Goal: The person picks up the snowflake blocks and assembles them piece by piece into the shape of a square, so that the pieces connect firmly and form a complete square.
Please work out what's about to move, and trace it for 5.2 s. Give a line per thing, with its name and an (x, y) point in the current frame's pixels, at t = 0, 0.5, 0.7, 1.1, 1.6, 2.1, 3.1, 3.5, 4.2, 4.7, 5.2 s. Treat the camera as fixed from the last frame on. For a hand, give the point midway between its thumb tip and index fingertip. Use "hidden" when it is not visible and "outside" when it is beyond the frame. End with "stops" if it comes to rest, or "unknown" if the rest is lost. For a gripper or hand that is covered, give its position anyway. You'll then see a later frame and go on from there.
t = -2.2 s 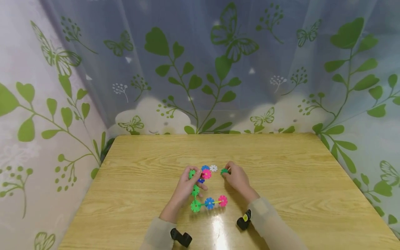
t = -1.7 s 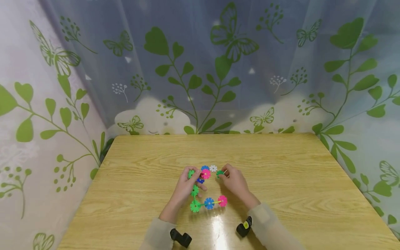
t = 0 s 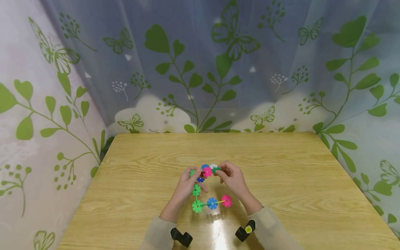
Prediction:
multicolored snowflake block assembly: (202, 192) (204, 194) (203, 195) (201, 194) (201, 194) (201, 194) (196, 199) (191, 197) stops
dark green snowflake block: (216, 171) (217, 170) (216, 172) (215, 175) (216, 172) (217, 172) (210, 176) (204, 175) stops
right hand: (215, 168) (216, 170) (215, 172) (212, 174) (214, 171) (215, 172) (209, 175) (211, 173) (215, 163) (215, 166) (218, 166)

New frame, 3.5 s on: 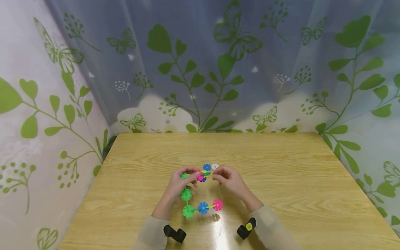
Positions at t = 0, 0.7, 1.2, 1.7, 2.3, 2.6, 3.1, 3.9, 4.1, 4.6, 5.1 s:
multicolored snowflake block assembly: (193, 197) (193, 195) (193, 195) (195, 195) (196, 195) (196, 195) (197, 196) (199, 197) (199, 197) (201, 197) (209, 200)
right hand: (213, 172) (217, 163) (217, 165) (220, 166) (217, 166) (216, 166) (214, 169) (213, 170) (213, 169) (215, 165) (212, 167)

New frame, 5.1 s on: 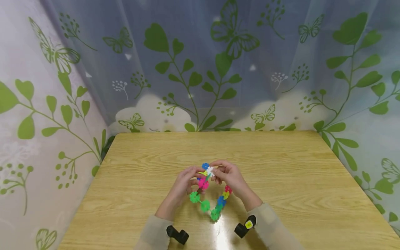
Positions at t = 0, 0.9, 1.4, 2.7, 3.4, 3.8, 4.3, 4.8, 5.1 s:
multicolored snowflake block assembly: (208, 199) (209, 203) (203, 199) (199, 199) (202, 199) (205, 198) (207, 197) stops
white snowflake block: (210, 172) (204, 172) (199, 169) (196, 169) (199, 170) stops
yellow snowflake block: (205, 173) (205, 173) (205, 173) (206, 172) (216, 167) (210, 170) (208, 171) stops
right hand: (211, 166) (206, 166) (211, 163) (208, 167) (219, 164) (213, 167) (210, 169) stops

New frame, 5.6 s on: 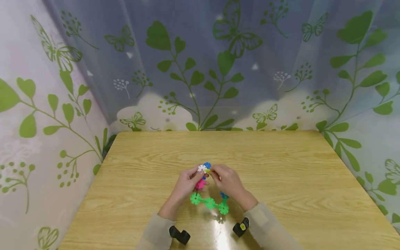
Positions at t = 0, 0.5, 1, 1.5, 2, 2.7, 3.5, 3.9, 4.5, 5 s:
multicolored snowflake block assembly: (210, 197) (205, 196) (202, 195) (197, 194) (196, 194) (196, 193) (198, 193) (199, 191) (199, 189) (202, 189)
white snowflake block: (202, 169) (198, 170) (194, 169) (188, 168) stops
yellow snowflake block: (208, 171) (206, 173) (202, 172) (196, 172) (193, 172) (194, 172) (195, 171) (194, 170) stops
light blue snowflake block: (207, 165) (207, 165) (207, 165) (207, 165) (207, 165) (208, 166) (215, 162) (214, 160) (203, 166) (202, 166)
left hand: (203, 166) (204, 168) (198, 165) (193, 163) stops
right hand: (209, 170) (207, 173) (202, 171) (211, 162) (211, 160) (209, 164) (216, 159) (214, 158) (203, 161) (202, 162)

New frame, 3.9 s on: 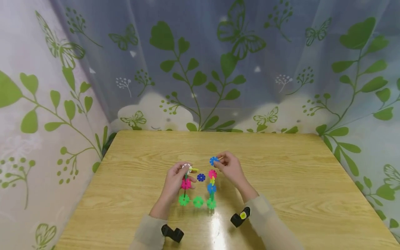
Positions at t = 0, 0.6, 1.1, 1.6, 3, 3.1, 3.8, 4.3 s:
multicolored snowflake block assembly: (199, 192) (199, 190) (202, 190) (204, 189) (204, 189) (202, 189) (198, 186) (189, 184)
white snowflake block: (187, 168) (186, 167) (187, 167) (188, 167) (188, 167) (187, 167) (182, 167) (173, 166)
yellow snowflake block: (194, 170) (193, 169) (194, 168) (195, 168) (196, 169) (194, 169) (191, 168) (183, 169)
light blue snowflake block: (214, 161) (204, 166) (203, 166) (204, 166) (202, 168) (202, 168) (198, 168) (190, 168)
left hand: (191, 163) (190, 162) (191, 162) (191, 162) (193, 163) (193, 162) (191, 161) (183, 161)
right hand: (215, 158) (204, 162) (203, 163) (203, 163) (202, 167) (201, 167) (200, 166) (207, 160)

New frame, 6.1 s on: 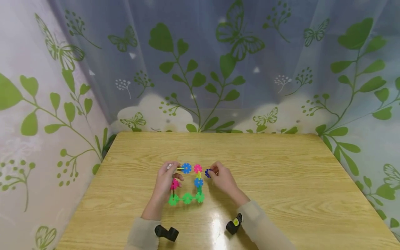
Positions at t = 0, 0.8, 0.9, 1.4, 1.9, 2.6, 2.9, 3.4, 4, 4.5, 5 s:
multicolored snowflake block assembly: (187, 184) (194, 184) (194, 184) (199, 184) (201, 184) (197, 181) (198, 181) (199, 181) (200, 182) stops
dark green snowflake block: hidden (179, 176) (180, 176) (183, 177) (185, 177) (182, 175) (183, 175) (183, 176) (184, 177) stops
white snowflake block: (170, 167) (176, 167) (177, 167) (181, 167) (183, 167) (179, 166) (180, 166) (181, 167) (182, 169) stops
yellow snowflake block: (180, 169) (186, 168) (187, 168) (191, 169) (192, 169) (189, 166) (189, 166) (189, 166) (190, 167) stops
light blue snowflake block: (186, 168) (192, 168) (193, 168) (197, 169) (198, 169) (195, 165) (196, 165) (195, 165) (196, 166) (200, 167) (199, 167)
dark blue snowflake block: (209, 174) (206, 166) (205, 166) (206, 168) (207, 168) (202, 165) (202, 165) (202, 164) (204, 165) (207, 166) (206, 167)
left hand: (180, 162) (185, 161) (186, 162) (190, 163) (191, 163) (187, 160) (187, 160) (188, 160) (188, 161) (192, 164) (191, 162)
right hand: (209, 168) (207, 165) (207, 165) (206, 166) (207, 167) (216, 159) (217, 160) (213, 162) (215, 160) (214, 161) (212, 163)

